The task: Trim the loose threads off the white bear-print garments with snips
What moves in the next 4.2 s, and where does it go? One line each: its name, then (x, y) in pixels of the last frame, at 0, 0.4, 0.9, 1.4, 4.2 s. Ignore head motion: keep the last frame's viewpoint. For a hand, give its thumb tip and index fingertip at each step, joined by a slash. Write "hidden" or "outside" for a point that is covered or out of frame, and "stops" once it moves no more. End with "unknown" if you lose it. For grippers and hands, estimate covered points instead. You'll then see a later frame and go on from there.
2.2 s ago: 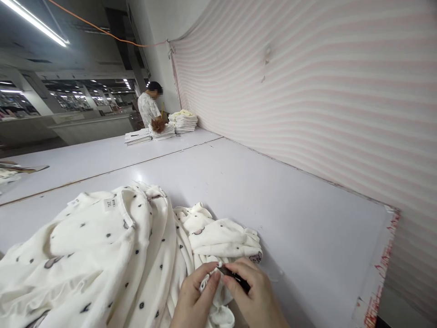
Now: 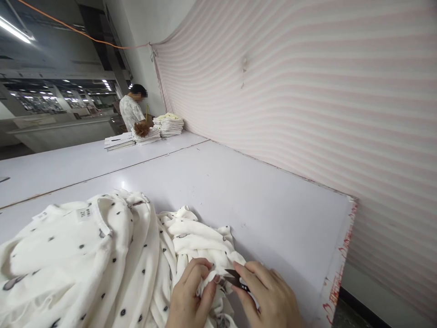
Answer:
black thread snips: (237, 280) (236, 283) (222, 274) (222, 268) (229, 258)
left hand: (212, 276)/(211, 285) (211, 280)/(213, 286) (210, 267)/(216, 269) (207, 264)/(216, 265) unknown
right hand: (237, 283)/(230, 265) (235, 281)/(227, 272) (227, 274)/(213, 261) (217, 264)/(211, 266) (221, 255)/(220, 265)

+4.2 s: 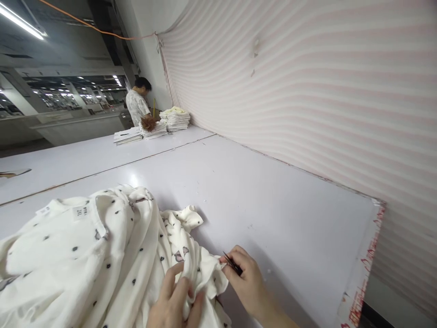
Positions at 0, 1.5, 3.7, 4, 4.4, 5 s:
black thread snips: (234, 265) (224, 281) (208, 247) (228, 270) (235, 245) (224, 286)
bundle of white bear-print garments: (119, 260) (109, 265) (103, 267) (102, 268) (106, 262) (100, 273)
right hand: (226, 261)/(224, 272) (213, 280)/(215, 289) (202, 249)/(199, 254) (211, 265)/(215, 273) (226, 244)/(224, 248) (218, 292)/(210, 286)

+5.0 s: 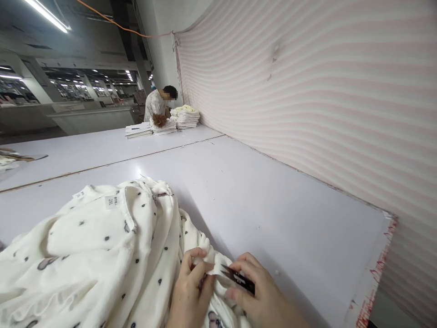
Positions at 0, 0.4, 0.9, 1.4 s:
black thread snips: (239, 279) (236, 279) (235, 276) (237, 268)
right hand: (234, 284)/(226, 278) (232, 280)/(221, 276) (228, 274)/(221, 281) (231, 266)/(227, 262)

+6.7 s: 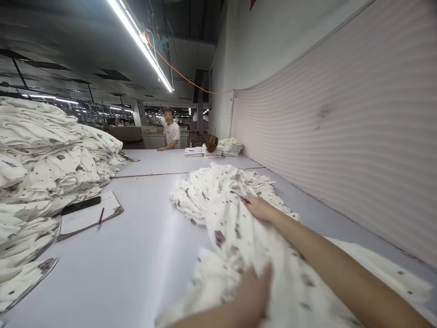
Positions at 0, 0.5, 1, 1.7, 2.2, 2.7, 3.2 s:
black thread snips: (246, 200) (239, 213) (228, 233) (221, 225) (199, 253) (218, 223) (200, 289)
bundle of white bear-print garments: (242, 241) (232, 227) (206, 233) (205, 237) (195, 245) (191, 266) (180, 289)

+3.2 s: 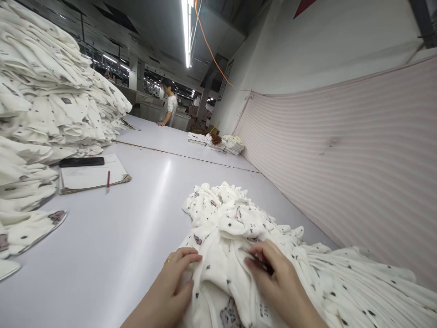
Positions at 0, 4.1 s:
black thread snips: (263, 262) (206, 250)
bundle of white bear-print garments: (242, 260) (222, 287)
left hand: (192, 275)/(204, 258) outside
right hand: (248, 265)/(246, 260) (196, 250)/(193, 251)

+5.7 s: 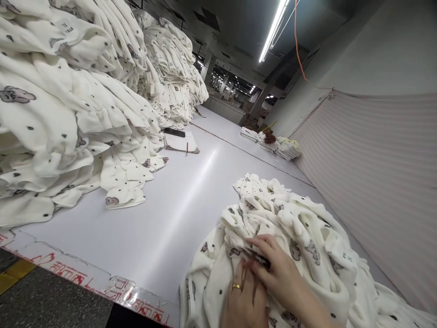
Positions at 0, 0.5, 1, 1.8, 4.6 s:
black thread snips: (258, 258) (268, 246) (249, 313) (266, 274) (169, 156)
bundle of white bear-print garments: (287, 255) (286, 265) (287, 273) (285, 264) hidden
left hand: (264, 297)/(262, 269) outside/(198, 303) unknown
right hand: (256, 254)/(248, 240) (268, 248)/(263, 243) (241, 319)/(234, 293) (267, 275)/(264, 267) (184, 155)/(176, 143)

